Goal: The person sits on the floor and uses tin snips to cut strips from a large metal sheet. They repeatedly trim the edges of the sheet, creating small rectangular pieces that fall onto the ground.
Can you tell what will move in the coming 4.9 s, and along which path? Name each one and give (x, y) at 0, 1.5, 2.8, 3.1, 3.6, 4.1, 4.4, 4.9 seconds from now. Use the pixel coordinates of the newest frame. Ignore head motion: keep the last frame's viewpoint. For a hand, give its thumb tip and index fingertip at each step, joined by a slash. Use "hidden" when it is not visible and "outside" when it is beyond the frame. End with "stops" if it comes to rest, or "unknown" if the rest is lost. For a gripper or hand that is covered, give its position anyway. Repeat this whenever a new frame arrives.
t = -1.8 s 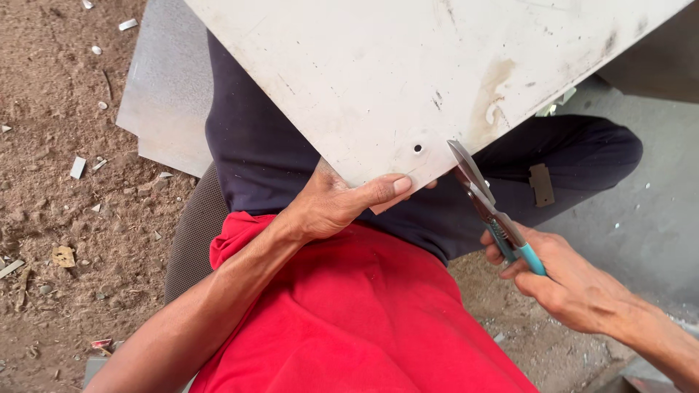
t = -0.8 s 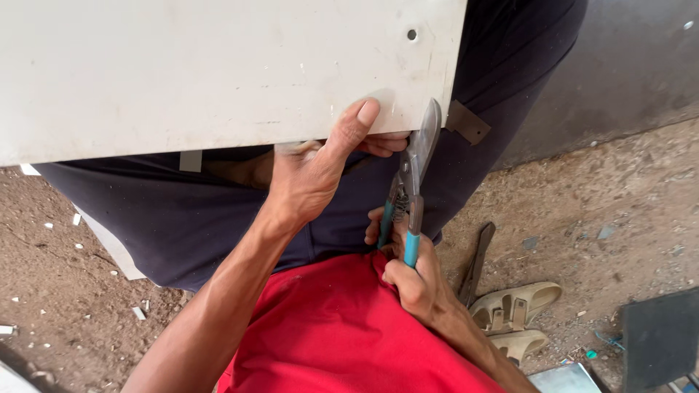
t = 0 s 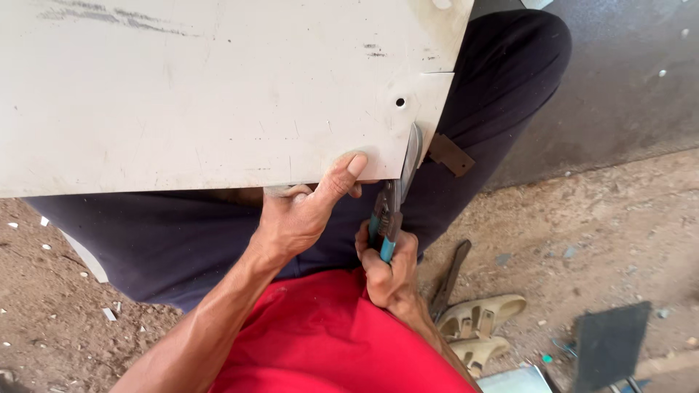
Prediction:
large white metal sheet: (229, 76) outside outside (132, 1) (173, 57) (182, 66) (193, 57) (201, 35)
tin snips with teal handles: (394, 196) (429, 177) (388, 132) (390, 146) (414, 147) (381, 126) (358, 144) (394, 157)
left hand: (358, 167)/(359, 161) (414, 72)/(438, 58) (379, 51)/(381, 43) (389, 39)/(389, 31) (253, 162)/(230, 128) (239, 159)/(213, 114) (253, 160)/(236, 121) (263, 161)/(252, 138)
right hand: (374, 253)/(365, 242) (416, 245)/(404, 239) (350, 209)/(331, 192) (355, 228)/(336, 203) (466, 206)/(434, 169) (431, 167)/(418, 151) (396, 181)/(382, 168) (442, 206)/(424, 190)

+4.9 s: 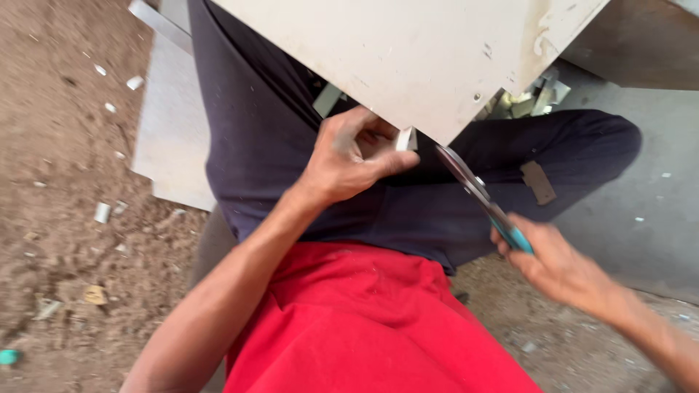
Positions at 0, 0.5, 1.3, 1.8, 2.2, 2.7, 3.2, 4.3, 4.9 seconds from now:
large white metal sheet: (421, 46) (419, 3) (433, 43) (441, 52) (432, 31) (430, 26) (428, 30) (367, 2) (376, 3)
tin snips with teal handles: (484, 200) (491, 216) (492, 214) (504, 218) (491, 198) (516, 188) (524, 198) (499, 196) (478, 249)
left hand: (403, 155)/(395, 134) (487, 136)/(488, 132) (498, 125)/(497, 125) (507, 135)/(513, 140) (525, 131)/(526, 120) (522, 128)/(519, 116) (525, 123)/(523, 118) (520, 122)/(500, 123) (513, 152)/(504, 141)
right hand: (513, 253)/(498, 235) (464, 278)/(447, 245) (469, 272)/(453, 252) (507, 278)/(493, 265) (458, 260)/(445, 230) (501, 240)/(491, 235) (534, 253)/(520, 243) (492, 249)/(491, 236) (450, 293)/(443, 287)

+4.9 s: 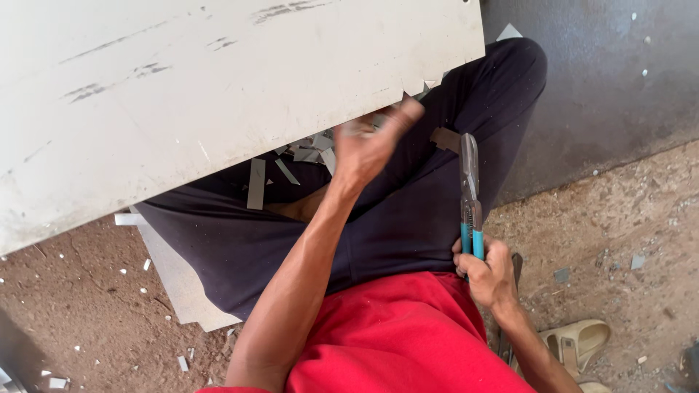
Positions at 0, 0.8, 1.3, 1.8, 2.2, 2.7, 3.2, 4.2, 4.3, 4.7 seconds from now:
large white metal sheet: (208, 79) (196, 77) (181, 65) (202, 78) (203, 82) (176, 91) (183, 89) (189, 86) (157, 115) (102, 170)
tin snips with teal handles: (471, 199) (468, 201) (468, 191) (391, 159) (385, 124) (374, 123) (364, 113) (398, 138) (385, 148) (306, 183)
left hand: (411, 107)/(403, 101) (415, 104)/(413, 95) (197, 157)/(205, 139) (259, 113)/(273, 103) (262, 104)/(281, 96) (309, 81)/(309, 69) (347, 75)/(345, 65) outside outside (145, 195)/(149, 182)
right hand: (464, 255)/(457, 252) (460, 259)/(453, 255) (463, 250)/(455, 243) (427, 209)/(409, 192) (427, 168)/(412, 160) (375, 191)/(360, 171) (342, 183)/(346, 181) (410, 196)/(400, 193) (408, 200)/(399, 196) (355, 210)/(348, 205)

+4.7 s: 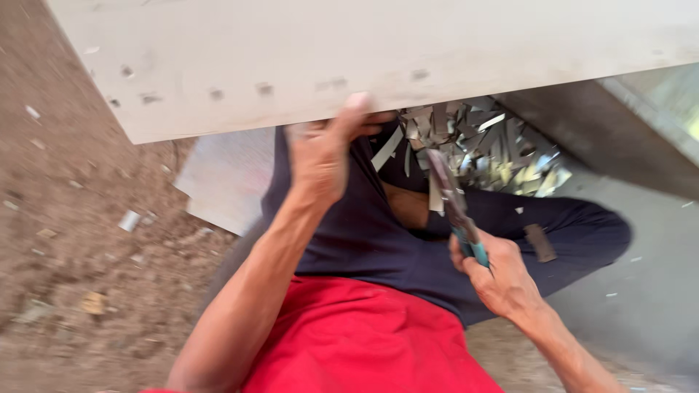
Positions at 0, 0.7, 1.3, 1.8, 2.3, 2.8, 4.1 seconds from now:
large white metal sheet: (349, 49) (320, 53) (349, 57) (359, 40) (424, 21) outside (530, 49)
tin snips with teal handles: (457, 213) (476, 162) (477, 178) (556, 173) (485, 298) stops
left hand: (359, 105)/(362, 96) (366, 102)/(382, 102) (465, 141)/(473, 123) (502, 93)/(500, 94) (401, 120)/(382, 82) (316, 86)/(306, 92) (558, 172)/(538, 167)
right hand: (468, 264)/(459, 254) (511, 219)/(497, 207) (437, 257)/(426, 241) (563, 247)/(568, 239) (482, 271)/(495, 255) (471, 138)/(492, 106) (579, 231)/(572, 214)

